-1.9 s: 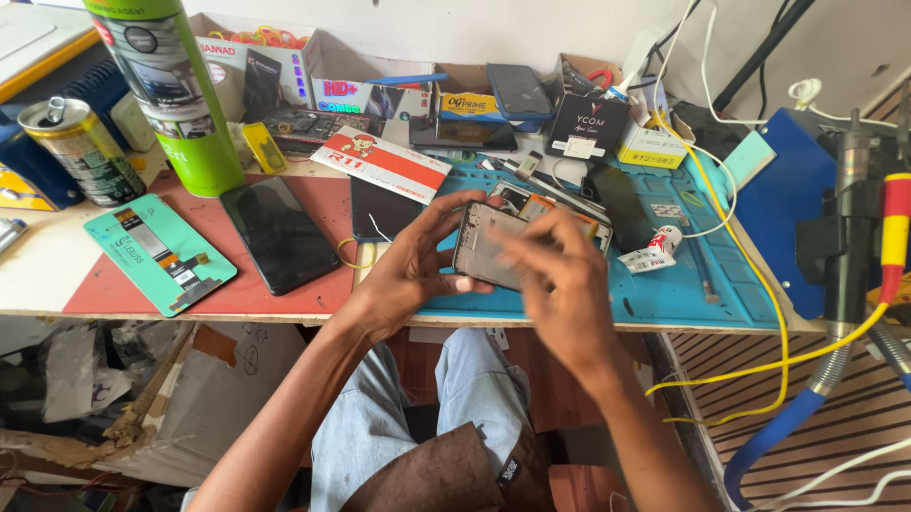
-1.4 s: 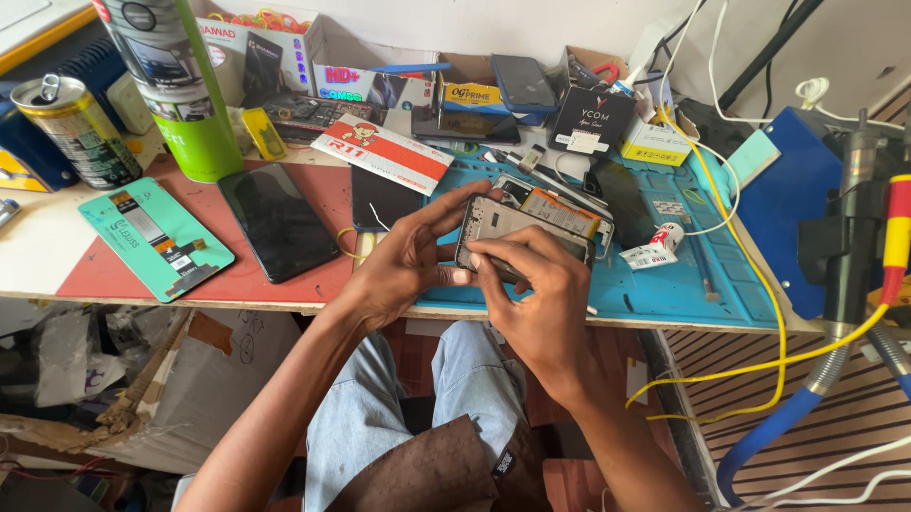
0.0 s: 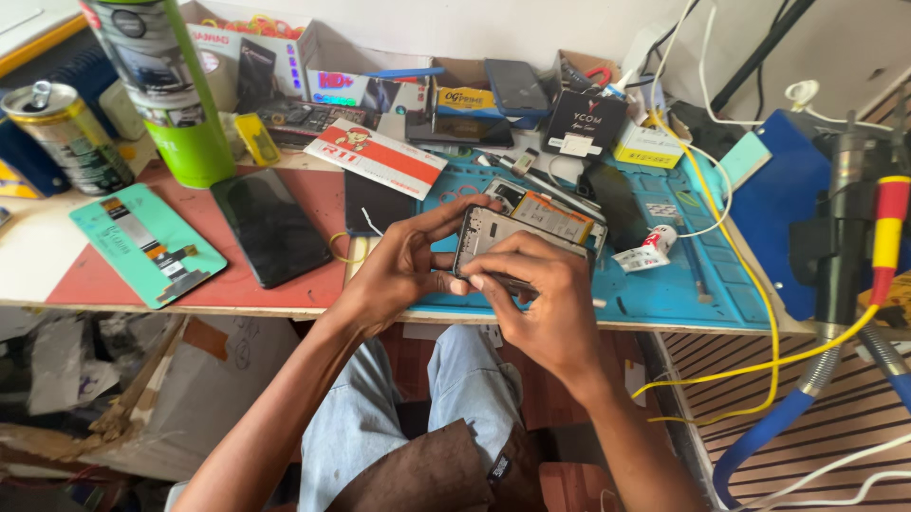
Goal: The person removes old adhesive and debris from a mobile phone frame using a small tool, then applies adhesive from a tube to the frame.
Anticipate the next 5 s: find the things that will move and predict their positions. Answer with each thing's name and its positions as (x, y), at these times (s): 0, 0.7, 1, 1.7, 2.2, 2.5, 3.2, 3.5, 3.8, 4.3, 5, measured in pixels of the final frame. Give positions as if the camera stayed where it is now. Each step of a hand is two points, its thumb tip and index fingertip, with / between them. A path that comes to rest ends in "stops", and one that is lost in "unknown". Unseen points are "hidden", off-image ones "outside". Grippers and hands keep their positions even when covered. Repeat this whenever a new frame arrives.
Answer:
thin metal scraping tool: (524, 290) (460, 271) (457, 276) (483, 272) (503, 268) (516, 266) (507, 283) (506, 287) (489, 303) (558, 259) (528, 274)
left hand: (463, 295)/(491, 198) (471, 299)/(495, 204) (475, 303)/(491, 204) (475, 307)/(492, 206) (471, 288)/(480, 200) (471, 294)/(483, 195) (462, 294)/(479, 189) (461, 292)/(478, 190) (451, 291)/(480, 199) (449, 272)/(484, 214) (442, 247)/(464, 199)
right hand: (477, 278)/(470, 266) (488, 260)/(472, 257) (480, 262)/(473, 260) (502, 267)/(485, 263) (511, 231)/(519, 206) (488, 259)/(480, 228) (472, 272)/(465, 255) (469, 273)/(465, 257) (467, 285)/(456, 273) (488, 287)/(463, 281) (489, 275)/(478, 240)

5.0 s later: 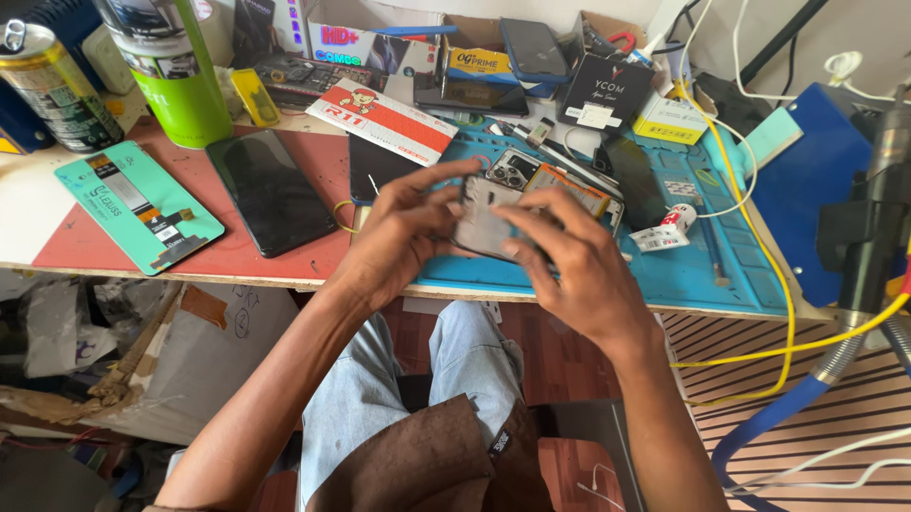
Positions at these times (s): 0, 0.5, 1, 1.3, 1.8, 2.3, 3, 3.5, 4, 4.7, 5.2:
phone frame with grey metal plate: (521, 228) (481, 186) (464, 191) (434, 192) (467, 230) (644, 240) (525, 273) (522, 279) (523, 276) (521, 281) (519, 286)
thin metal scraping tool: (548, 247) (501, 229) (498, 223) (528, 202) hidden hidden (553, 267) (541, 270) (523, 299) (530, 282) (528, 279)
left hand: (457, 216)/(481, 165) (402, 176)/(443, 109) (360, 186)/(415, 97) (322, 156)/(426, 118) (379, 180)/(479, 180) (526, 183)/(602, 187) (448, 223)/(506, 182) (454, 231)/(506, 185) (456, 254)/(515, 201) (452, 247)/(512, 194) (455, 240)/(518, 198)
right hand: (506, 247)/(497, 210) (474, 235)/(471, 182) (475, 224)/(459, 190) (515, 210)/(518, 166) (476, 244)/(472, 214) (637, 244)/(642, 223) (515, 234)/(511, 210) (504, 239)/(501, 215) (496, 269)/(498, 239) (499, 261)/(499, 233) (498, 259)/(497, 229)

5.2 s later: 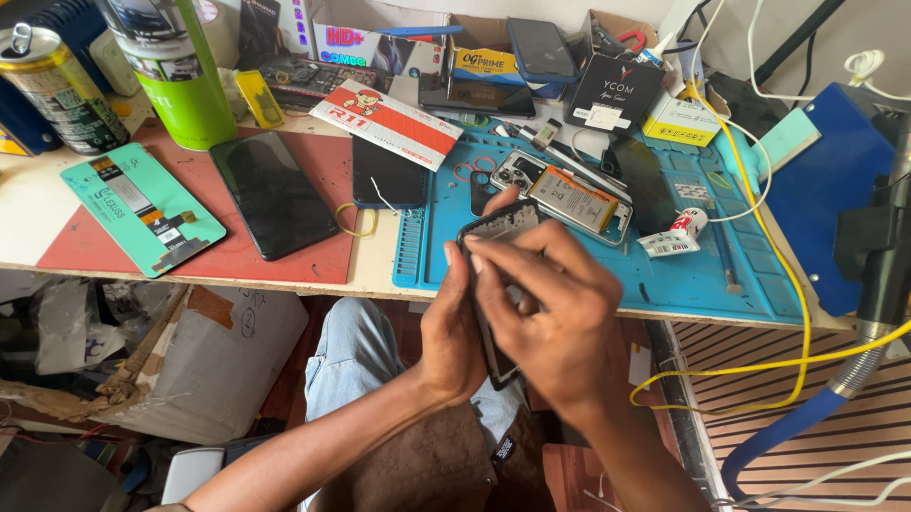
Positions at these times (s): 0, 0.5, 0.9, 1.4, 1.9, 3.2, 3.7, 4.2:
thin metal scraping tool: (512, 284) (533, 260) (535, 258) (539, 253) (539, 262) (547, 251) (540, 260) (548, 251)
left hand: (439, 244)/(506, 201) (453, 223)/(518, 208) (458, 223)/(522, 215) (460, 218)/(531, 217) (466, 214)/(523, 228) (470, 211)/(535, 213) (469, 211)/(528, 232) (469, 214)/(532, 232)
right hand: (482, 263)/(481, 232) (496, 239)/(488, 216) (498, 233)/(495, 211) (501, 227)/(497, 207) (505, 227)/(501, 207) (510, 219)/(510, 206) (506, 229)/(499, 208) (509, 225)/(507, 204)

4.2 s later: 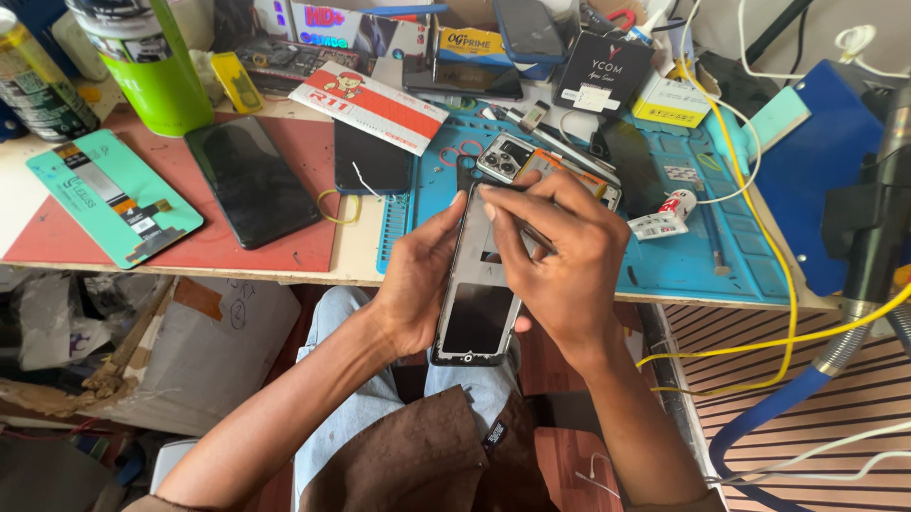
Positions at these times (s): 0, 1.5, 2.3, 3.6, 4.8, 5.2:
thin metal scraping tool: (532, 232) (527, 228) (516, 290) (520, 289) (531, 230) (517, 299)
left hand: (452, 195)/(518, 212) (453, 191)/(518, 206) (448, 187)/(518, 185) (451, 193)/(512, 211) (457, 190)/(520, 211) (455, 188)/(523, 190)
right hand: (493, 205)/(490, 183) (490, 199)/(489, 180) (470, 269)/(458, 256) (477, 260)/(465, 244) (496, 199)/(495, 178) (470, 267)/(457, 250)

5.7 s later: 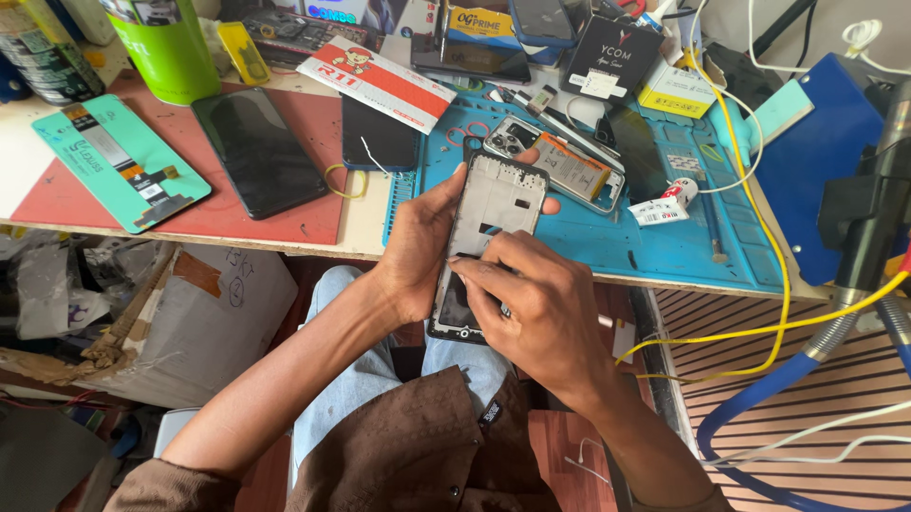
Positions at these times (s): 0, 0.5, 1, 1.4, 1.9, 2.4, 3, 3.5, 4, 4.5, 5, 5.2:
thin metal scraping tool: (507, 306) (546, 207) (541, 210) (543, 213) (529, 305) (541, 213) (531, 219) (515, 312) (518, 264) (518, 272) (523, 263) (521, 265)
left hand: (460, 160)/(533, 152) (464, 161)/(527, 184) (465, 164)/(528, 190) (466, 169)/(526, 196) (453, 160)/(523, 148) (459, 164)/(526, 182) (466, 171)/(522, 195) (455, 161)/(525, 144) (460, 160)/(532, 156) (458, 159)/(531, 155) (444, 175)/(505, 140) (429, 192)/(482, 138)
right hand: (464, 276)/(455, 263) (509, 180)/(508, 159) (501, 178)/(504, 159) (503, 178)/(502, 155) (467, 276)/(457, 261) (500, 184)/(501, 164) (497, 189)/(496, 169) (469, 283)/(461, 268) (478, 248)/(475, 226) (478, 242)/(473, 222) (461, 262)/(480, 229) (462, 252)/(477, 240)

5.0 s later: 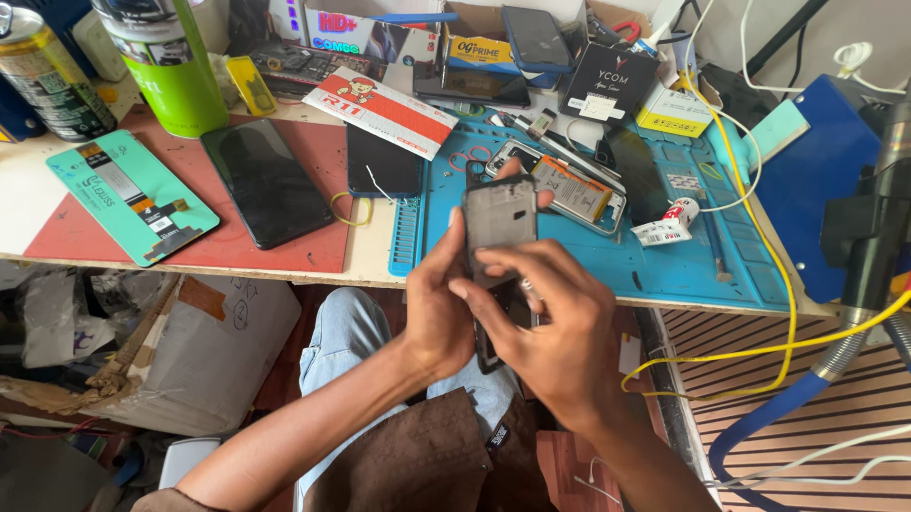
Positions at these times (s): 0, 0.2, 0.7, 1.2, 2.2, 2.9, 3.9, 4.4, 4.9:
phone frame with grey metal plate: (503, 270) (499, 267) (497, 276) (500, 275) (507, 280) (474, 253) (471, 251) (470, 249) (465, 245)
thin metal scraping tool: (530, 290) (528, 293) (530, 287) (568, 275) (557, 286) (517, 322) (553, 323) (552, 308) (506, 305)
left hand: (451, 204)/(509, 169) (436, 222)/(488, 168) (437, 224)/(488, 167) (433, 219)/(490, 169) (456, 238)/(506, 180) (409, 219)/(458, 151) (394, 207)/(447, 139) (396, 200)/(448, 137) (399, 219)/(446, 144)
right hand: (468, 289)/(486, 257) (469, 280)/(484, 269) (488, 274)/(494, 275) (523, 269)/(515, 274) (507, 274)/(512, 278) (457, 298)/(465, 273) (507, 290)/(501, 283) (518, 261)/(506, 270) (461, 287)/(465, 282)

